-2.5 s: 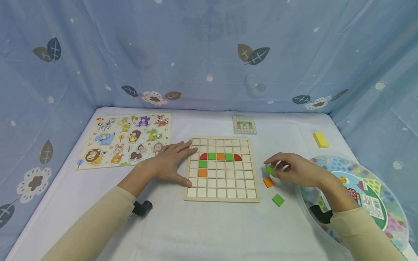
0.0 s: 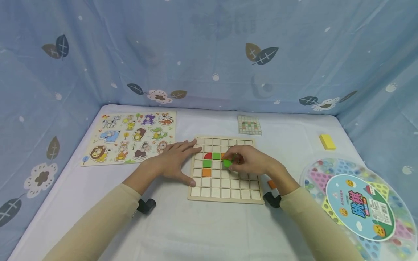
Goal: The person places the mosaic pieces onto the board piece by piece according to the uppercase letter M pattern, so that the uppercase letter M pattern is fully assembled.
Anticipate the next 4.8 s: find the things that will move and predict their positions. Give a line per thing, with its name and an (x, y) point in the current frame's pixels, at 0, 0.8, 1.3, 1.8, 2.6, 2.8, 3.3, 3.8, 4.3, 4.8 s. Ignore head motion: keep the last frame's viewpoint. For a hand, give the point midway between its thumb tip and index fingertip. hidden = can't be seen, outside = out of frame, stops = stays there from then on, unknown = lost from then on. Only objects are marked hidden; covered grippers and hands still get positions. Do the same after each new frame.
green square mosaic tile: (283, 202) (283, 202) (283, 202) (283, 202) (283, 202) (283, 202) (283, 202) (282, 201) (280, 192) (273, 180)
right hand: (228, 165) (227, 165) (225, 164) (234, 163) (259, 180) (264, 183) (270, 191) (272, 192) (275, 185) (274, 182)

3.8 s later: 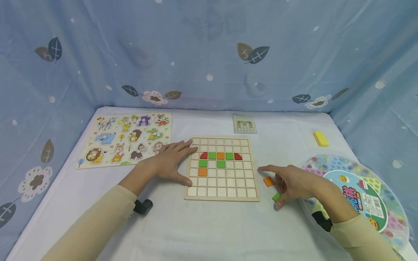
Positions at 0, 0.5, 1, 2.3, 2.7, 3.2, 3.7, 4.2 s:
green square mosaic tile: (277, 197) (275, 189) (268, 177) (245, 158) (241, 160) (238, 163) stops
right hand: (268, 189) (270, 183) (269, 179) (247, 162) (241, 160) stops

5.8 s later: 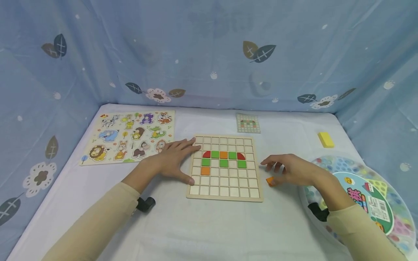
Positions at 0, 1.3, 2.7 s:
orange square mosaic tile: (271, 181) (266, 170) (243, 171)
right hand: (268, 175) (268, 171) (244, 173)

